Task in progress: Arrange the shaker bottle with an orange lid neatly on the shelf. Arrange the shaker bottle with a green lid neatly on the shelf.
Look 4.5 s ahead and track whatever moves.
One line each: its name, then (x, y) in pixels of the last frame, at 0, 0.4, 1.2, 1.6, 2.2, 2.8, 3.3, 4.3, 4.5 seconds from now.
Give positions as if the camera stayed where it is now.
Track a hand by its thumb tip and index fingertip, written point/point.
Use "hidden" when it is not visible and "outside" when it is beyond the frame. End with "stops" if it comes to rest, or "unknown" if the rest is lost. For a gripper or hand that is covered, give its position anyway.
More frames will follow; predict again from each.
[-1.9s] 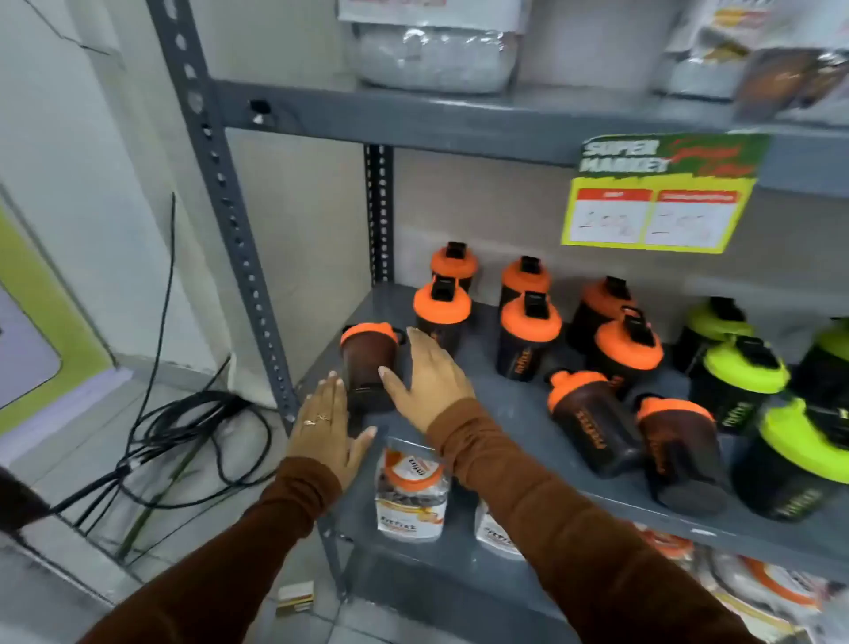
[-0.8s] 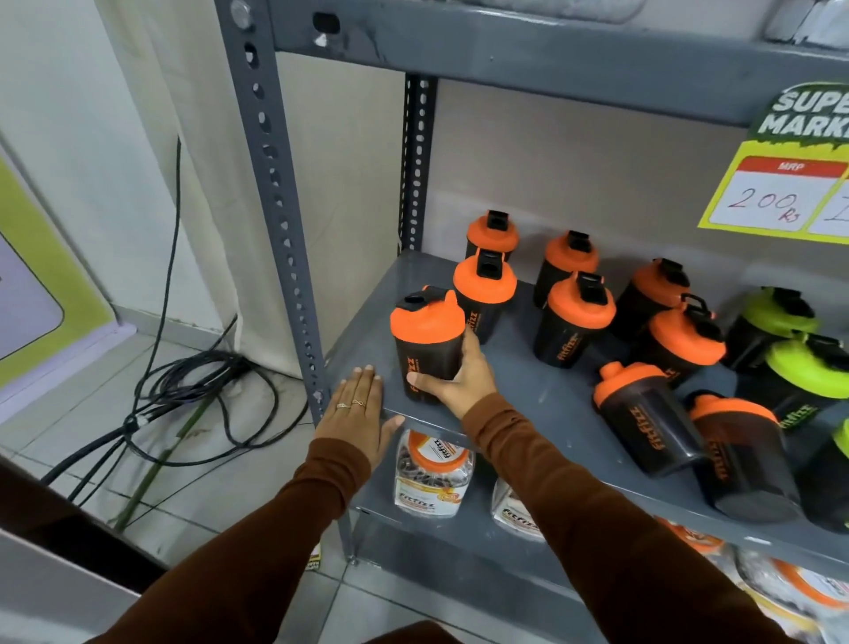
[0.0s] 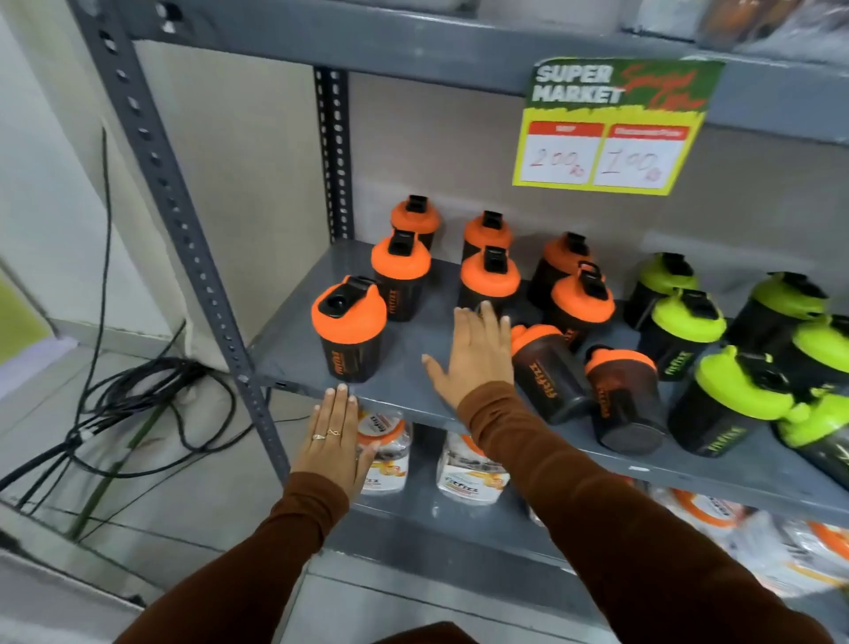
black shaker bottle with orange lid: (549, 373) (538, 357) (474, 348) stops
black shaker bottle with orange lid: (625, 398) (625, 398) (625, 398) (625, 398) (619, 386) (577, 375) (573, 370) stops
left hand: (375, 430)/(346, 406) (420, 412)/(391, 404) (407, 417)/(395, 388) (408, 421)/(395, 392) (417, 408)/(402, 373) (417, 408)/(401, 373) (417, 409)/(401, 372) (642, 491)/(604, 450) (670, 468)/(603, 456)
right hand: (426, 352)/(462, 301) (517, 384)/(553, 327) (450, 378)/(498, 337) (574, 365)/(606, 337) (600, 387)/(621, 356) (541, 398)/(611, 352) (550, 401)/(606, 348) (829, 473)/(839, 444) (802, 470)/outside

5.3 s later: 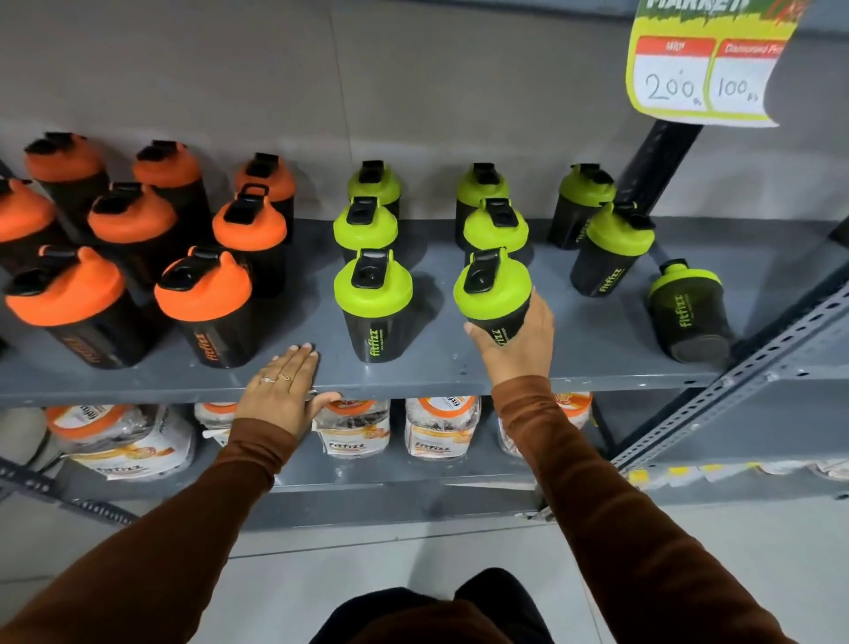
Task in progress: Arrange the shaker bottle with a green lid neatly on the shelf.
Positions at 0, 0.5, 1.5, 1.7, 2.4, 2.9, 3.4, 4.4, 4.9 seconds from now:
black shaker bottle with green lid: (688, 312) (688, 312) (688, 312) (692, 309) (672, 310) (650, 299) (631, 302) (633, 306) (645, 307)
left hand: (337, 380)/(302, 381) (337, 380)/(302, 378) (378, 381)/(320, 362) (374, 391)/(319, 351) (362, 388)/(320, 345) (364, 387)/(322, 342) (383, 383)/(321, 358) (522, 350)/(474, 308) (533, 353)/(480, 320)
right hand: (465, 325)/(520, 288) (480, 341)/(525, 300) (562, 324)/(583, 285) (608, 328)/(654, 287) (661, 318)/(703, 294) (609, 322)/(689, 310) (595, 333)/(668, 312) (604, 349)/(634, 320) (610, 354)/(638, 329)

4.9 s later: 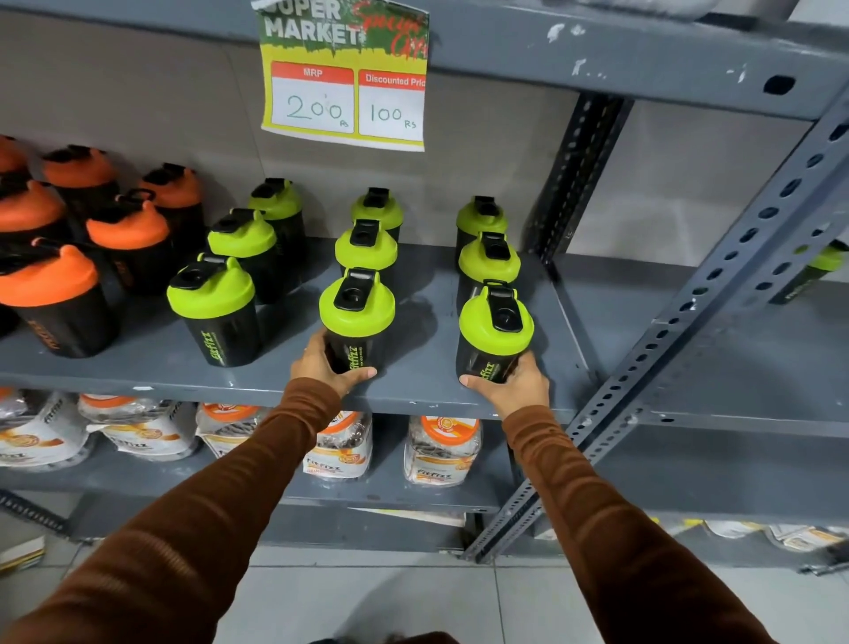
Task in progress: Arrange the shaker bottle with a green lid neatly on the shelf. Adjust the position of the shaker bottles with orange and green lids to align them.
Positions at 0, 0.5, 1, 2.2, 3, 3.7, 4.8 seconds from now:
black shaker bottle with orange lid: (57, 300) (57, 300) (57, 300) (57, 300) (58, 295) (79, 299) (64, 300)
left hand: (378, 370)/(337, 334) (378, 377)/(338, 336) (374, 377)/(337, 338) (329, 401)/(311, 369) (92, 346)/(20, 289) (102, 358)/(59, 304) (95, 353)/(66, 318)
right hand: (457, 379)/(498, 357) (458, 387)/(499, 361) (458, 386)/(494, 366) (371, 425)/(390, 416) (191, 343)/(271, 316) (184, 348)/(258, 321) (185, 356)/(258, 331)

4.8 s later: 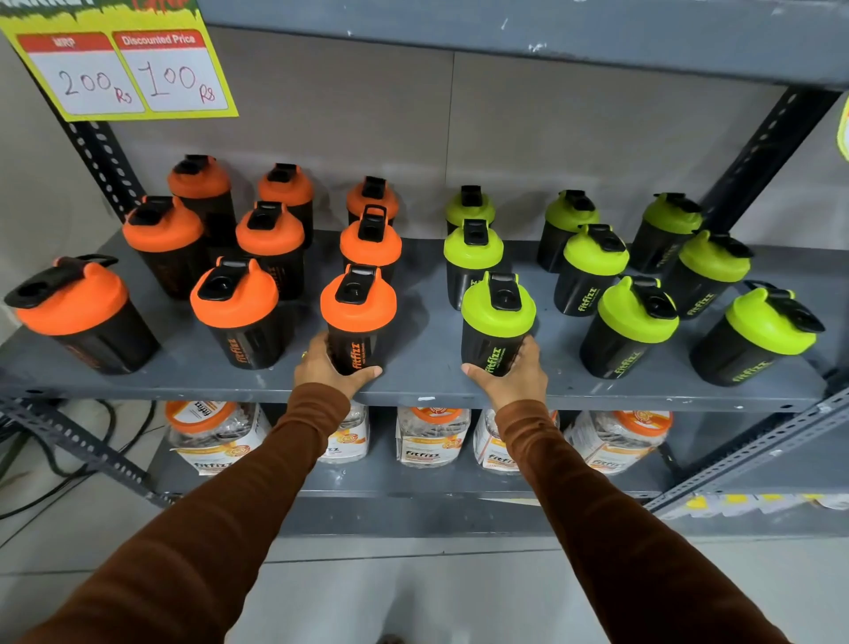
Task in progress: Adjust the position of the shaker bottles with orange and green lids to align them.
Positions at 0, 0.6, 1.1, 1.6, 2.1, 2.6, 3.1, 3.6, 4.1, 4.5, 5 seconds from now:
black shaker bottle with orange lid: (89, 316) (89, 316) (89, 316) (89, 316) (89, 316) (171, 320) (186, 320) stops
black shaker bottle with orange lid: (240, 313) (240, 313) (240, 313) (240, 313) (240, 313) (255, 312) (272, 315) (270, 317) stops
left hand: (382, 368)/(337, 336) (375, 373)/(336, 338) (375, 376)/(334, 337) (340, 390)/(324, 375) (148, 349)/(93, 352) (143, 363)/(80, 319) (149, 370)/(112, 330) (147, 374)/(114, 336) stops
right hand: (460, 366)/(511, 339) (461, 369)/(509, 339) (463, 369)/(514, 335) (385, 398)/(409, 364) (213, 367)/(270, 315) (224, 359)/(279, 319) (232, 366)/(287, 329) (240, 371)/(285, 333) stops

